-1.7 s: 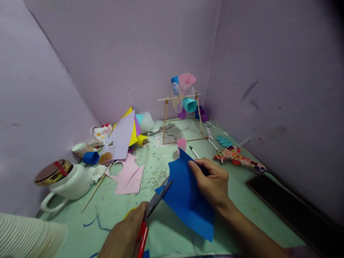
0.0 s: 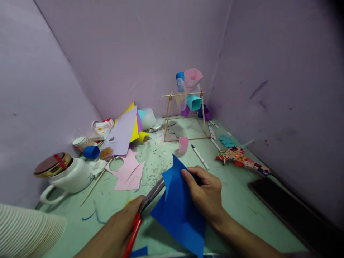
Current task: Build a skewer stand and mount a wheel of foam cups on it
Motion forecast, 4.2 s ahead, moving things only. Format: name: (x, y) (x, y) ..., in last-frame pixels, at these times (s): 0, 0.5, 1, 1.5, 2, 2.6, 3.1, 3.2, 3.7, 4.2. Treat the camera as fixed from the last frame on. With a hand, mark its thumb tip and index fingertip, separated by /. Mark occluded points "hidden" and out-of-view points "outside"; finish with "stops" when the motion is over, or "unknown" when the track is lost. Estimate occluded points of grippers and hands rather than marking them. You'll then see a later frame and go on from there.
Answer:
scissors with red and yellow handles: (141, 209) (143, 212) (145, 214) (133, 193) (124, 179) (127, 177) stops
blue foam sheet: (180, 208) (172, 217) (173, 218) (172, 219) (184, 203) (192, 193) (197, 196) (198, 194) (202, 195) (204, 192)
left hand: (142, 217)/(151, 195) (143, 217)/(154, 195) (146, 229)/(156, 202) unknown
right hand: (184, 170)/(182, 176) (177, 179)/(175, 185) (175, 179)/(173, 186) (171, 178)/(169, 183) (182, 171)/(177, 167) (203, 238)/(194, 209) (226, 225)/(211, 216) (221, 227)/(209, 217) (214, 225)/(203, 216) (206, 219)/(200, 214)

